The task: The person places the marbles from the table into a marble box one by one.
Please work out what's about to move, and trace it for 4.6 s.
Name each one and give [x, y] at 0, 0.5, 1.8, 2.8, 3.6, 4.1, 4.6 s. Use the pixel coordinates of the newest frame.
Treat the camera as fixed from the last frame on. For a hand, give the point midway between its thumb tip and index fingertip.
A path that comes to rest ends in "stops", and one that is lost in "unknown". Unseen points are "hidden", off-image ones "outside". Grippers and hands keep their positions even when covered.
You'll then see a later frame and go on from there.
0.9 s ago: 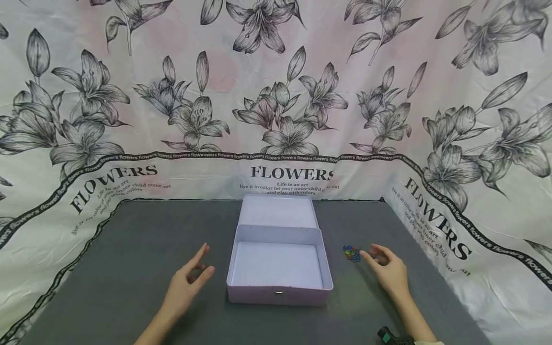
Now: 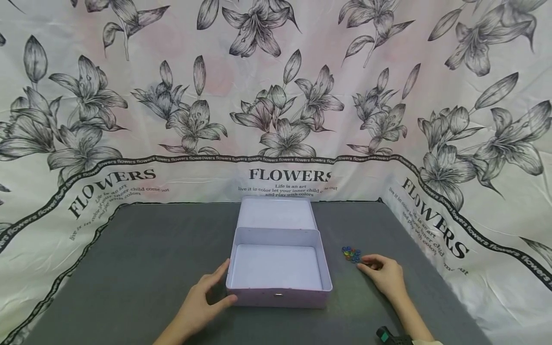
blue glass marble: [358, 263] [357, 260] [348, 247] [301, 225] [271, 233] [269, 250] [269, 264]
right hand: [362, 261] [361, 259] [353, 246] [305, 225] [275, 234] [273, 249] [274, 261]

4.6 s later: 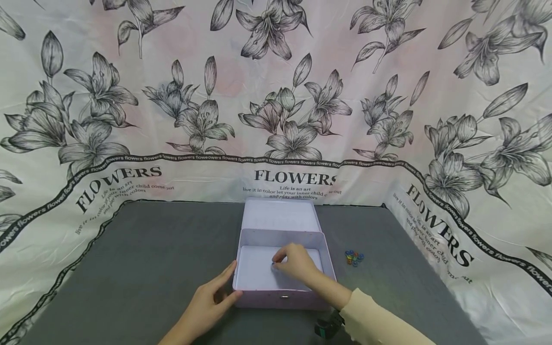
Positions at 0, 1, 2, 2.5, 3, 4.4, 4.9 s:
right hand: [278, 262] [289, 247] [344, 239] [361, 244] [365, 253] stops

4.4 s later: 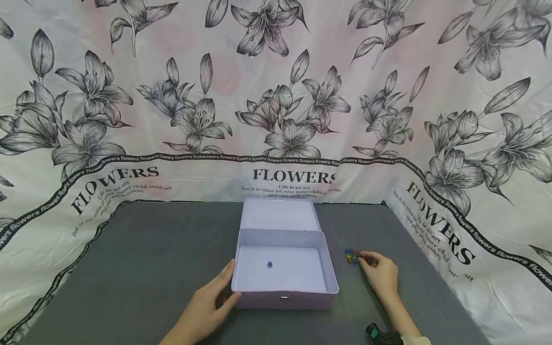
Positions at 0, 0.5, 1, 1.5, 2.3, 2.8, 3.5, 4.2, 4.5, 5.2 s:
blue glass marble: [360, 256] [359, 256] [358, 253] [343, 242] [308, 230] [289, 227] [282, 243] [282, 258] [282, 261] [267, 278]
right hand: [363, 255] [363, 255] [361, 251] [346, 241] [313, 231] [293, 227] [287, 242] [287, 256] [287, 254] [289, 242]

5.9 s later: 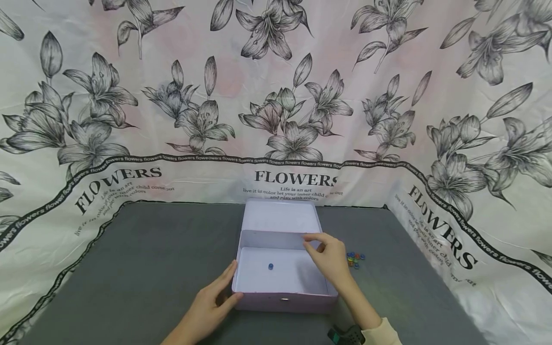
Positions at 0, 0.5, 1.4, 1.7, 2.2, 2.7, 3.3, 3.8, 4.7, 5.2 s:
blue glass marble: [362, 257] [362, 257] [362, 257] [362, 257] [362, 257] [359, 253] [358, 254] [352, 246] [323, 230] [302, 229]
right hand: [308, 240] [346, 245] [366, 256] [366, 257] [367, 255] [363, 253] [363, 251] [355, 245] [327, 231] [307, 230]

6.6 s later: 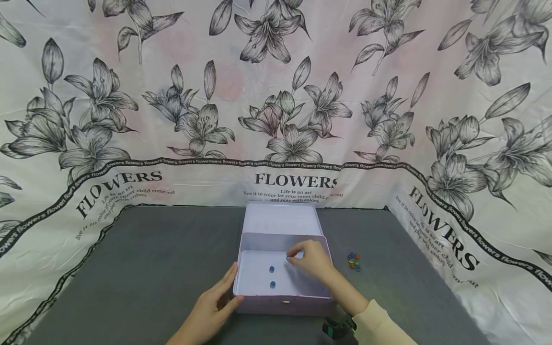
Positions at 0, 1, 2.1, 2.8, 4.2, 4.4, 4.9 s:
blue glass marble: [287, 256] [273, 283] stops
right hand: [292, 257] [292, 261] [311, 239] [350, 243] [360, 263] stops

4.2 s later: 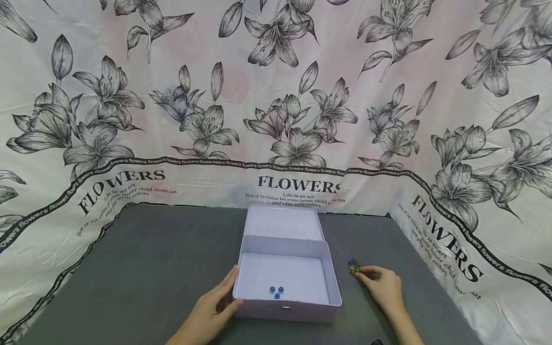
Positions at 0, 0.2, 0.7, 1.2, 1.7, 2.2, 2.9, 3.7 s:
blue glass marble: [357, 272] [357, 272] [358, 271] [356, 265] [347, 253] [324, 240] [296, 241] [290, 261]
right hand: [361, 270] [362, 270] [362, 269] [360, 264] [350, 253] [328, 241] [300, 240] [294, 261]

